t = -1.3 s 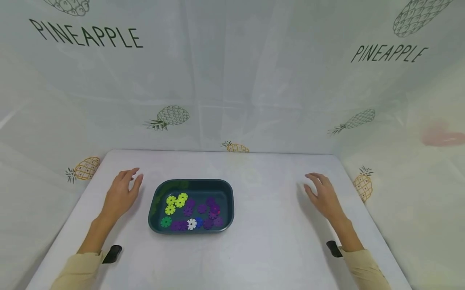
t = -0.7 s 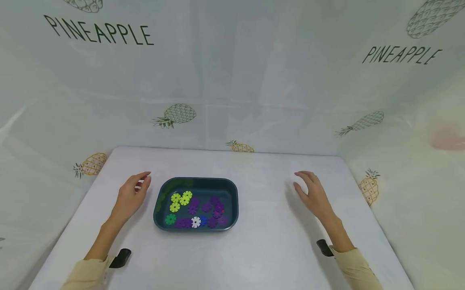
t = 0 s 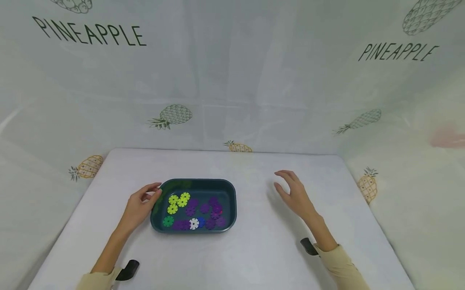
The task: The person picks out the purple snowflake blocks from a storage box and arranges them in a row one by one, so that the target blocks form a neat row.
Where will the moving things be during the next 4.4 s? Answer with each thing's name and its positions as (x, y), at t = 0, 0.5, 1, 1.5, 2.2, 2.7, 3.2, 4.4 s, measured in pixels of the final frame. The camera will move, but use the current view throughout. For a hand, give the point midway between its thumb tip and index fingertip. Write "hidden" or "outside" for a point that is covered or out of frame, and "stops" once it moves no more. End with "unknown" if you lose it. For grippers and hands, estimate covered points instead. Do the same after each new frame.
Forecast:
purple snowflake block: (205, 209) (205, 209) (205, 209) (205, 209) (205, 209) (205, 209) (205, 213) (216, 181)
right hand: (278, 181) (259, 186) (236, 191) (216, 198) (204, 208) (205, 211) (205, 213) (218, 181)

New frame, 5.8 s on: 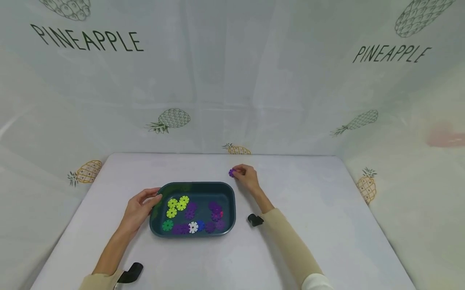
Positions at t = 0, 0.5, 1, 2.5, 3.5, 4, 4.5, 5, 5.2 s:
purple snowflake block: (217, 209) (217, 209) (217, 209) (217, 209) (217, 209) (212, 210) (210, 205) (214, 190) (219, 183)
right hand: (234, 172) (236, 172) (236, 173) (212, 195) (210, 214) (208, 215) (207, 205) (215, 192) (221, 184)

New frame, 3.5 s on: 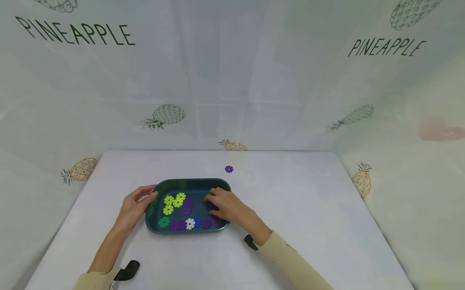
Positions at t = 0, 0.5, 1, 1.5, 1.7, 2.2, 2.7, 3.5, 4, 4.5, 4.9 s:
purple snowflake block: (212, 207) (209, 207) (207, 202) (210, 186) (216, 180) (232, 169) (238, 168) stops
right hand: (206, 210) (205, 212) (204, 202) (211, 189) (218, 181) (232, 169) (241, 168) (241, 169) (244, 169) (238, 172) (228, 176)

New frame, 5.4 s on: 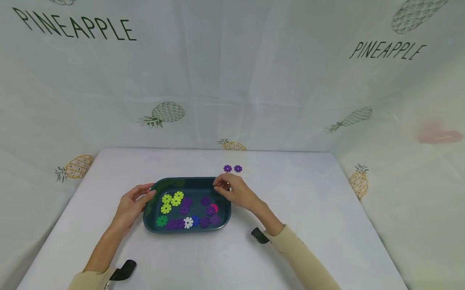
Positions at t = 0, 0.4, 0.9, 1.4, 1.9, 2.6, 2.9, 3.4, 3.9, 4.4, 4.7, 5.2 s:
purple snowflake block: (211, 210) (211, 210) (209, 209) (208, 208) (207, 207) (207, 198) (209, 191) (223, 177) (238, 167) (245, 167) stops
right hand: (215, 190) (209, 201) (206, 208) (207, 213) (205, 211) (205, 199) (210, 193) (226, 178) (239, 168) (247, 167) stops

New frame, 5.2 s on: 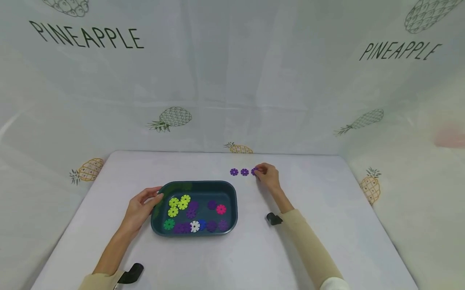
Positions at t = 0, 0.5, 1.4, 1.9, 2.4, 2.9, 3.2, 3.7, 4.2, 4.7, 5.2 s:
purple snowflake block: (212, 226) (212, 226) (212, 226) (212, 226) (212, 226) (212, 226) (212, 226) (211, 223) (208, 214) (211, 206) (222, 195)
right hand: (257, 171) (258, 171) (249, 173) (234, 178) (217, 196) (208, 214) (206, 225) (208, 228) (205, 218) (209, 211) (221, 198)

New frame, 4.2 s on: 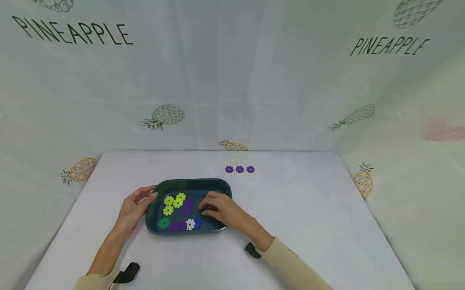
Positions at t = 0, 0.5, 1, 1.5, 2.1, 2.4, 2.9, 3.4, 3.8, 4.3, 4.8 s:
purple snowflake block: (203, 212) (205, 204) (216, 192) (234, 180) (250, 172) (257, 170) stops
right hand: (200, 216) (203, 209) (215, 195) (235, 181) (252, 172) (260, 171) (265, 170) (263, 168) (264, 167) (259, 170) (245, 172)

